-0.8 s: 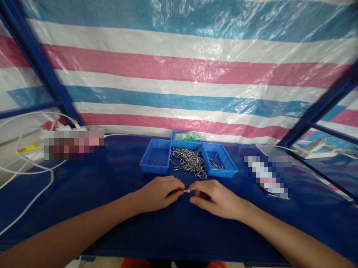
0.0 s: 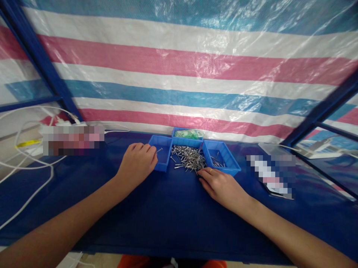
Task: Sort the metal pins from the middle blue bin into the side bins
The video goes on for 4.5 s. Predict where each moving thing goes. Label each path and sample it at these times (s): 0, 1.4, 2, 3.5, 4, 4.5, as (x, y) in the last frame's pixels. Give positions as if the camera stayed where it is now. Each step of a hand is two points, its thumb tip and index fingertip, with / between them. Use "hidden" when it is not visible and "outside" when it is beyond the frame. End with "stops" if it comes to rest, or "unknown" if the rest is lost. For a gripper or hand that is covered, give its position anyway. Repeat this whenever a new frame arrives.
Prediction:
silver metal pin: (159, 150) (161, 160) stops
left hand: (156, 154)/(153, 156) (178, 196)/(178, 196) (181, 202)/(181, 199) (182, 193)/(180, 196) stops
right hand: (202, 180)/(198, 176) (200, 187)/(190, 181) (196, 202)/(191, 204) (196, 196)/(200, 199) stops

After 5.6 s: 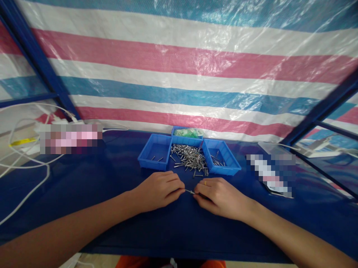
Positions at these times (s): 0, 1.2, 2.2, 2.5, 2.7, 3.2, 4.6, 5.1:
silver metal pin: (190, 191) (190, 197) (188, 191) (190, 198) (190, 200) (187, 195) (193, 194) (192, 195)
left hand: (183, 190)/(182, 191) (183, 199)/(182, 199) (183, 190)/(182, 190) (188, 200)/(187, 198) (189, 202)/(190, 201) (184, 197)/(184, 199) (186, 201)/(191, 197) (186, 202)/(192, 195)
right hand: (195, 194)/(199, 199) (196, 198)/(194, 198) (194, 196)/(197, 199) (193, 199)/(194, 202) (190, 200)/(194, 206) (192, 199)/(192, 198) (194, 193)/(194, 195) (194, 193)/(196, 194)

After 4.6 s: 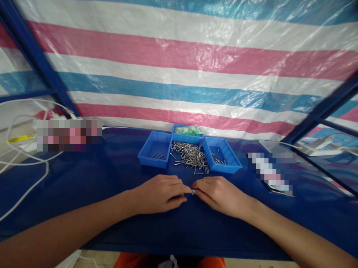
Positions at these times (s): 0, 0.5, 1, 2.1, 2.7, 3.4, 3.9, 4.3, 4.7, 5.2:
silver metal pin: (193, 191) (193, 192) (189, 184) hidden hidden hidden hidden hidden hidden hidden
silver metal pin: hidden hidden hidden hidden hidden hidden hidden (190, 198) (190, 199) (189, 190)
left hand: (186, 199)/(191, 195) (186, 200)/(192, 192) (183, 186)/(182, 187) (179, 188)/(179, 188) (180, 189)/(179, 190) (180, 190)/(179, 190) (180, 191)/(181, 191) (187, 196)/(185, 197) (188, 202)/(187, 202) (185, 193)/(184, 194)
right hand: (194, 190)/(195, 193) (194, 191)/(196, 192) (197, 187)/(196, 188) (215, 158)/(214, 159) (206, 180)/(199, 180) (199, 191)/(196, 192) (200, 194)/(195, 195) (193, 201)/(191, 199) (193, 201)/(194, 203) (194, 195)/(194, 194)

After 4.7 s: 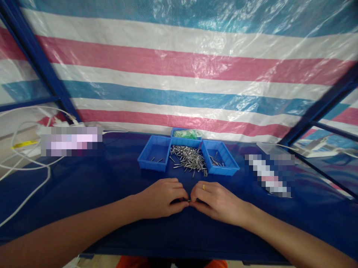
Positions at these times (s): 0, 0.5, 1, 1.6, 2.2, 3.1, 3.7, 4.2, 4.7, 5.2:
silver metal pin: (189, 201) (188, 193) (189, 196) (191, 198) (189, 194) (188, 191) (194, 194) (188, 195) stops
left hand: (187, 204)/(186, 205) (184, 196)/(183, 196) (186, 197)/(186, 196) (188, 202)/(189, 200) (186, 196)/(186, 196) (184, 192)/(185, 193) (186, 206)/(193, 197) (184, 197)/(184, 197) (185, 200)/(183, 201) (186, 197)/(185, 195)
right hand: (191, 203)/(193, 205) (192, 197)/(193, 196) (191, 199)/(192, 202) (191, 199)/(192, 203) (191, 197)/(194, 201) (193, 196)/(191, 197) (193, 195)/(189, 198) (194, 198)/(192, 198) (193, 197)/(191, 197) (193, 197)/(194, 201)

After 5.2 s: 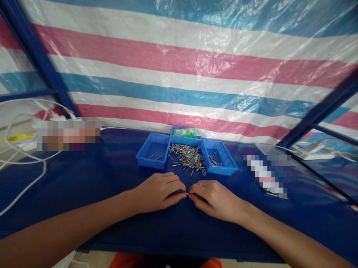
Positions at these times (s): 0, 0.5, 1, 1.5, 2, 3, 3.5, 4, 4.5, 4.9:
silver metal pin: (187, 194) (189, 188) (189, 189) (186, 187) (187, 191) (189, 195) (189, 194) (189, 201) (186, 195) (185, 196)
left hand: (184, 195)/(182, 193) (187, 191)/(187, 192) (183, 193)/(190, 192) (181, 186)/(183, 187) (182, 196)/(180, 196) (192, 202)/(188, 197) (188, 198)/(187, 196) (184, 204)/(183, 205) (182, 200)/(181, 201) (180, 201)/(179, 203)
right hand: (190, 195)/(191, 199) (189, 193)/(192, 200) (189, 193)/(193, 201) (192, 191)/(191, 194) (191, 191)/(192, 197) (187, 199)/(189, 203) (191, 197)/(193, 203) (192, 202)/(197, 208) (193, 197)/(190, 197) (191, 197)/(192, 200)

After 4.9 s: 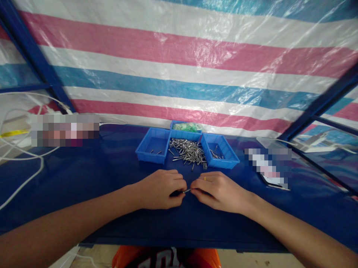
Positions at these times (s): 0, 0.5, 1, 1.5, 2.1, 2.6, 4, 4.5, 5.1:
silver metal pin: (187, 191) (194, 192) (191, 183) hidden hidden hidden hidden hidden hidden
left hand: (182, 195)/(181, 197) (193, 197)/(194, 196) (185, 185)/(185, 187) (167, 155)/(163, 157) (180, 194)/(179, 192) (179, 192)/(178, 190) (186, 191)/(182, 189) (184, 188)/(181, 188) (183, 183)/(181, 184)
right hand: (194, 191)/(194, 194) (196, 194)/(196, 199) (198, 187)/(196, 192) (196, 181)/(189, 175) (196, 182)/(188, 176) (196, 184)/(186, 180) (194, 188)/(190, 190) (193, 190)/(188, 192) (196, 190)/(192, 192)

